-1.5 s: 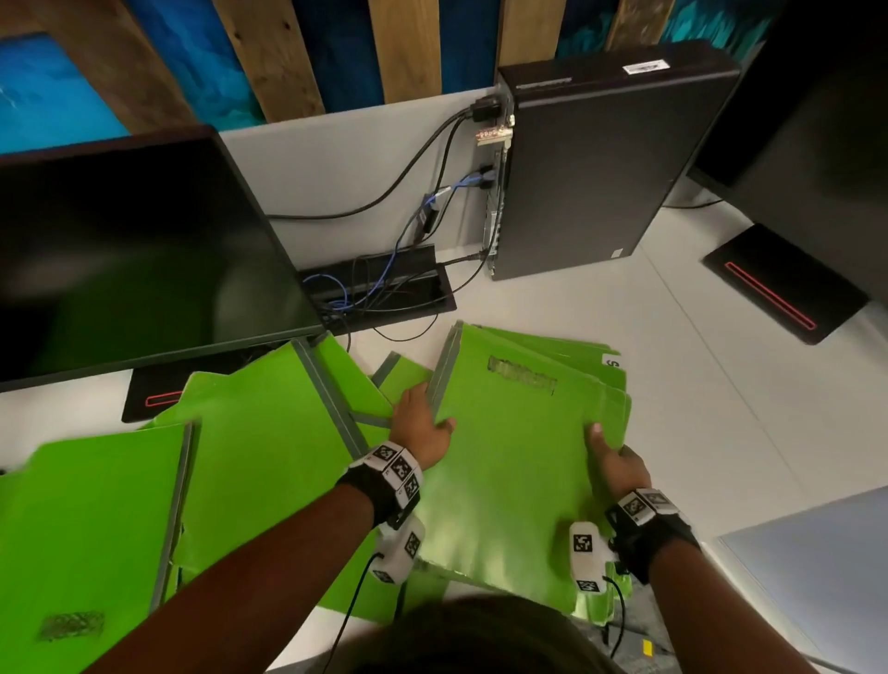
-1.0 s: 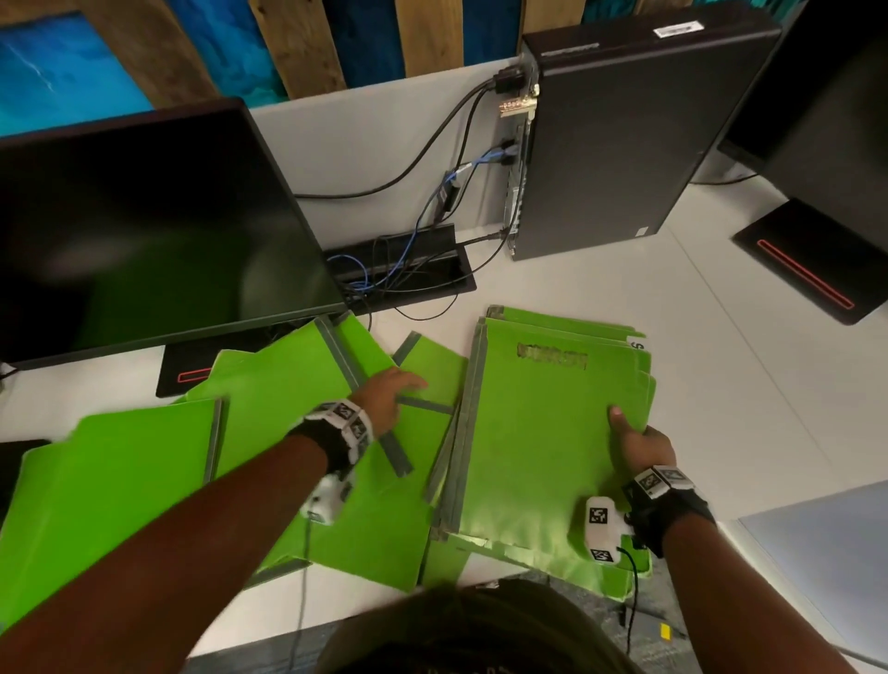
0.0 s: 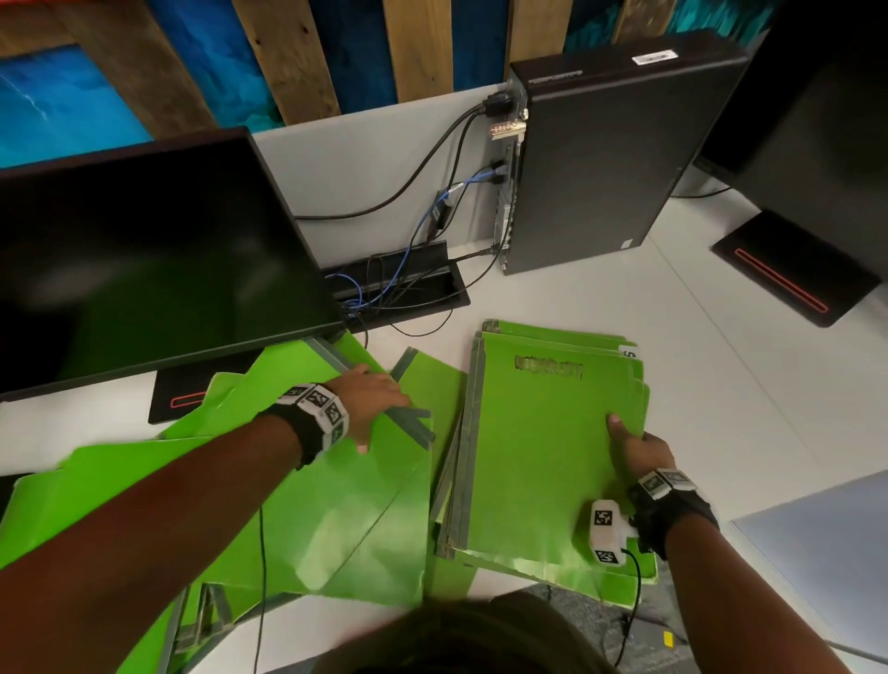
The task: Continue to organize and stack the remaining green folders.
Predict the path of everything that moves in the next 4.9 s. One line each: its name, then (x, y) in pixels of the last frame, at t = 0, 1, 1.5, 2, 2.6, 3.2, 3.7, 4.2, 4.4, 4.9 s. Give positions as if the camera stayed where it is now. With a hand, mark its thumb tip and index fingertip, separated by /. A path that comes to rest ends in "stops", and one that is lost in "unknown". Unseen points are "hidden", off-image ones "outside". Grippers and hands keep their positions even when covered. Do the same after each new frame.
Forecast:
stack of green folders: (548, 452) (565, 477) (545, 454) (544, 465) (550, 455) (548, 461) (548, 462) (549, 458) (549, 457) (539, 455)
green folder with grey spine: (340, 486) (483, 357) (546, 437) hidden hidden hidden hidden hidden hidden hidden
green folder with smudged label: (97, 507) hidden hidden hidden (114, 585) (201, 558) (116, 571) (176, 604) (211, 591) (246, 559)
left hand: (369, 454)/(409, 402) (425, 290)/(429, 271) (483, 387)/(460, 335) (431, 386)/(426, 355) (182, 549)/(211, 449) (237, 485)/(206, 416) (166, 500)/(170, 420) (109, 550)/(67, 493) (119, 586)/(33, 598) (150, 593)/(112, 575)
right hand: (609, 413)/(615, 441) (613, 418)/(615, 437) (626, 416)/(618, 443) (612, 413)/(612, 442) (611, 411)/(625, 454) (605, 412)/(624, 463) (600, 411)/(623, 465) (598, 410)/(623, 470) (596, 413)/(626, 475) (600, 402)/(619, 453)

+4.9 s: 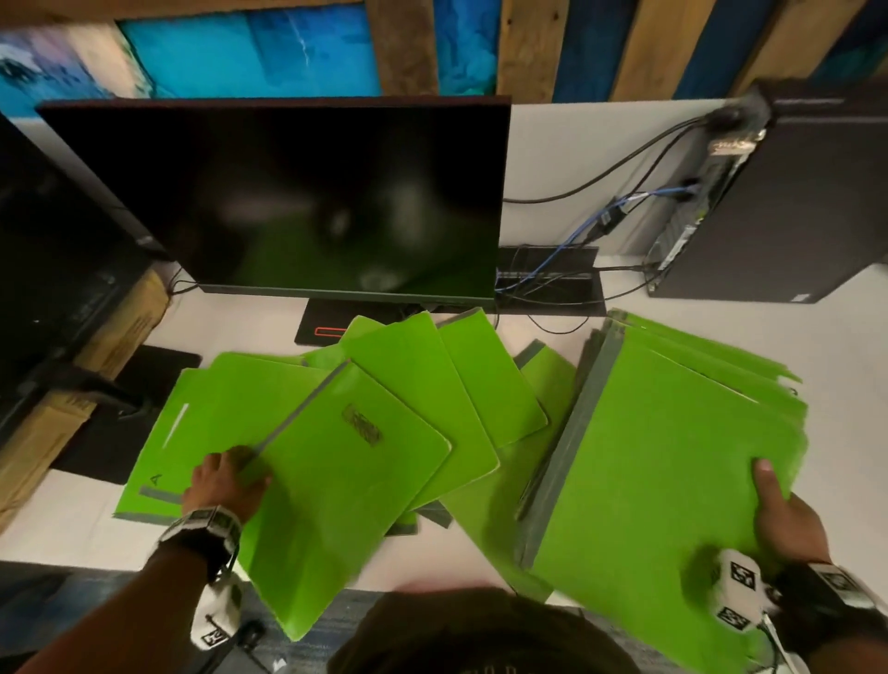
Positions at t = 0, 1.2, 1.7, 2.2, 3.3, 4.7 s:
stack of green folders: (663, 486) (507, 458) (508, 459) (512, 459) (501, 454) (503, 459)
green folder with smudged label: (340, 486) (301, 430) (269, 441) (299, 392) hidden hidden
pair of green folders: hidden hidden hidden hidden (369, 407) (218, 443)
left hand: (270, 485)/(244, 459) (248, 470)/(237, 465) (211, 486)/(177, 508) (211, 448)/(188, 403) (350, 440)/(323, 443) (174, 485)/(130, 512)
right hand: (767, 453)/(754, 513) (541, 421)/(584, 436) (548, 418)/(577, 449) (549, 416)/(562, 444) (553, 411)/(575, 454) (552, 413)/(572, 457)

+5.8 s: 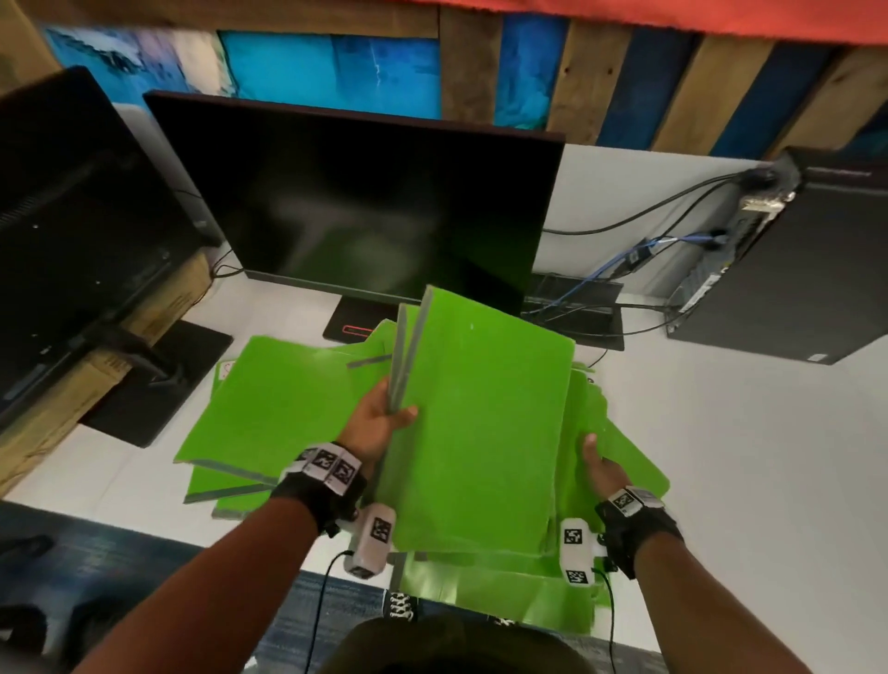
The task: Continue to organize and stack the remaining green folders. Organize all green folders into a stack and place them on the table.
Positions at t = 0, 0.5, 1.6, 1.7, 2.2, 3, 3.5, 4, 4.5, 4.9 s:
stack of green folders: (513, 500) (513, 474) (552, 468) (569, 469) (700, 509) (734, 581) (707, 567) (736, 596) (690, 549) (649, 505)
pair of green folders: (479, 424) (517, 468) hidden hidden hidden hidden hidden hidden hidden hidden
green folder with grey spine: (372, 375) (372, 375) (368, 409) (370, 414) (415, 432) (617, 490) (639, 459) (836, 481) (808, 560) hidden
green folder with grey spine: hidden hidden hidden hidden hidden (433, 394) (433, 394) (433, 394) (433, 394) (461, 427)
left hand: (416, 414)/(409, 375) (456, 448)/(437, 417) (336, 438)/(299, 427) (331, 449)/(267, 400) (371, 439)/(342, 385) (517, 428)/(497, 416) (511, 385)/(492, 367) (628, 392)/(596, 382) (627, 476)/(599, 441) (422, 440)/(391, 413)
right hand: (587, 432)/(582, 473) (573, 437)/(574, 467) (601, 447)/(624, 476) (625, 446)/(632, 493) (774, 518)/(759, 587) (798, 574)/(791, 616) (796, 571)/(788, 617) (801, 573)/(783, 614) (795, 551)/(763, 584) (719, 497)/(725, 522)

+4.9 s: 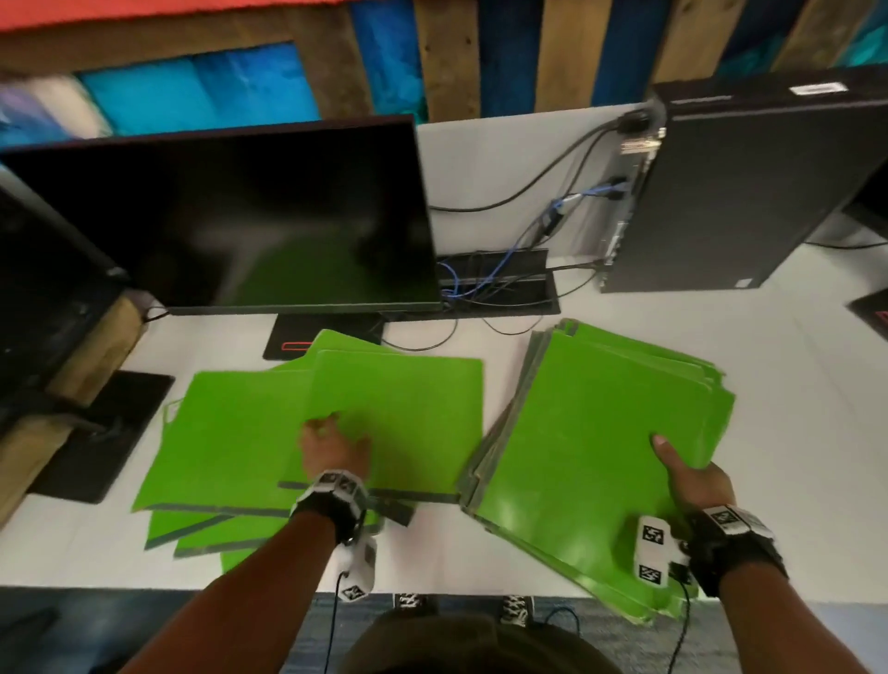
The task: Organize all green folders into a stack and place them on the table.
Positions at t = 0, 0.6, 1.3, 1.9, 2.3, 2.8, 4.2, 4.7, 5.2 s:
stack of green folders: (597, 459) (525, 448) (530, 441) (534, 443) (525, 442) (540, 447) (533, 443) stops
plain green folder: (229, 438) (229, 438) (265, 439) (259, 427) (305, 430) (491, 440) hidden hidden hidden
green folder with grey spine: (395, 421) (328, 402) (304, 376) (304, 376) (304, 376) (304, 376) (304, 376) hidden hidden
green folder labeled SECURITY: hidden hidden hidden hidden hidden (236, 442) (263, 415) (323, 394) (235, 420)
left hand: (368, 440)/(335, 421) (328, 438)/(310, 435) (249, 491)/(237, 488) (208, 452)/(181, 461) (209, 424)/(198, 415) (425, 389)/(402, 378) (282, 471)/(276, 478) (307, 417)/(266, 444) (206, 456)/(204, 452)
right hand: (654, 437)/(670, 459) (556, 403)/(588, 445) (560, 408)/(591, 431) (565, 411)/(596, 435) (564, 409)/(586, 433) (573, 402)/(584, 430) (566, 411)/(588, 443) stops

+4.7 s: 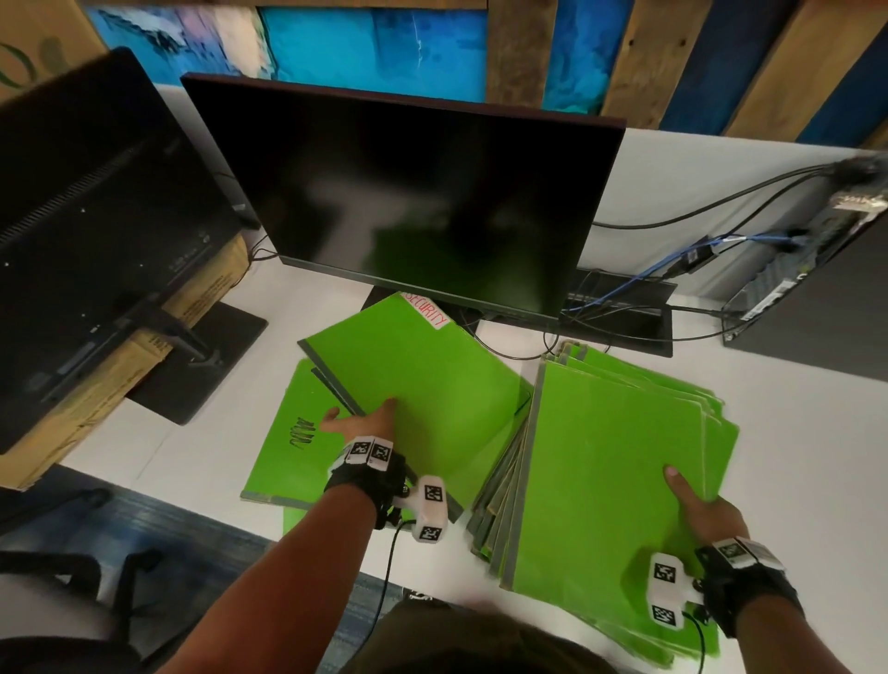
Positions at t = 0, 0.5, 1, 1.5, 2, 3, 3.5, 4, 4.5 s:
stack of green folders: (610, 493) (612, 492) (638, 507) (600, 495) (609, 494) (610, 491) (608, 491) (589, 566) (610, 516)
green folder labeled SECURITY: (416, 382) (332, 388) (516, 423) (597, 474) hidden hidden hidden hidden hidden
green folder with black scribble: (305, 445) (305, 445) (305, 445) (305, 445) (361, 471) (281, 439) (333, 389) (678, 457) (678, 504)
left hand: (395, 400)/(348, 415) (297, 414)/(297, 410) (451, 417)/(440, 378) (529, 450)/(505, 414) (378, 450)/(339, 439) (276, 442)/(225, 454) (324, 405)/(297, 364) (486, 364)/(487, 305) (505, 422)/(518, 370)
right hand: (665, 471)/(677, 505) (667, 468)/(680, 505) (671, 469)/(675, 504) (698, 465)/(679, 500) (663, 482)/(676, 510) (663, 482)/(680, 513) (667, 480)/(677, 506) (670, 495)/(669, 501) (675, 484)/(675, 490)

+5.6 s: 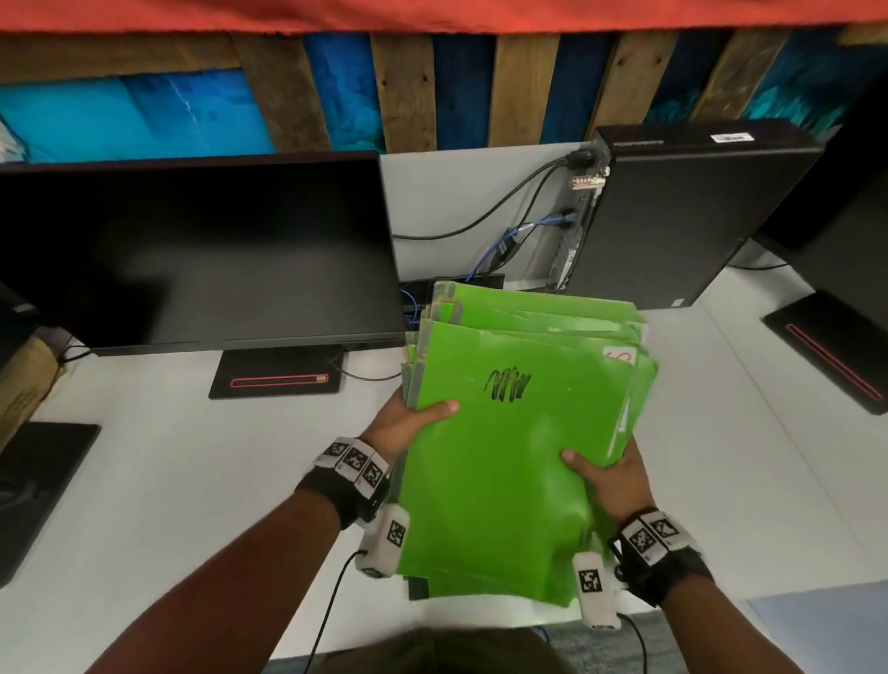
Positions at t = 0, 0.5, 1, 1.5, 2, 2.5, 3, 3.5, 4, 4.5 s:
stack of green folders: (516, 452) (325, 429) (288, 432) (288, 441) (284, 449) (280, 450) (312, 446) (350, 454) (331, 452) (458, 440)
left hand: (465, 403)/(443, 383) (236, 463)/(234, 411) (204, 444)/(172, 366) (210, 445)/(161, 371) (203, 449)/(197, 409) (145, 452)/(185, 399) (179, 445)/(191, 389) (270, 499)/(252, 451) (250, 500)/(253, 458) (394, 426)/(390, 410)
right hand: (557, 454)/(582, 422) (392, 447)/(412, 403) (407, 371)/(406, 322) (401, 355)/(388, 332) (403, 346)/(413, 312) (434, 361)/(415, 328) (465, 379)/(433, 386) (440, 499)/(423, 447) (378, 450)/(409, 425) (532, 417)/(550, 408)

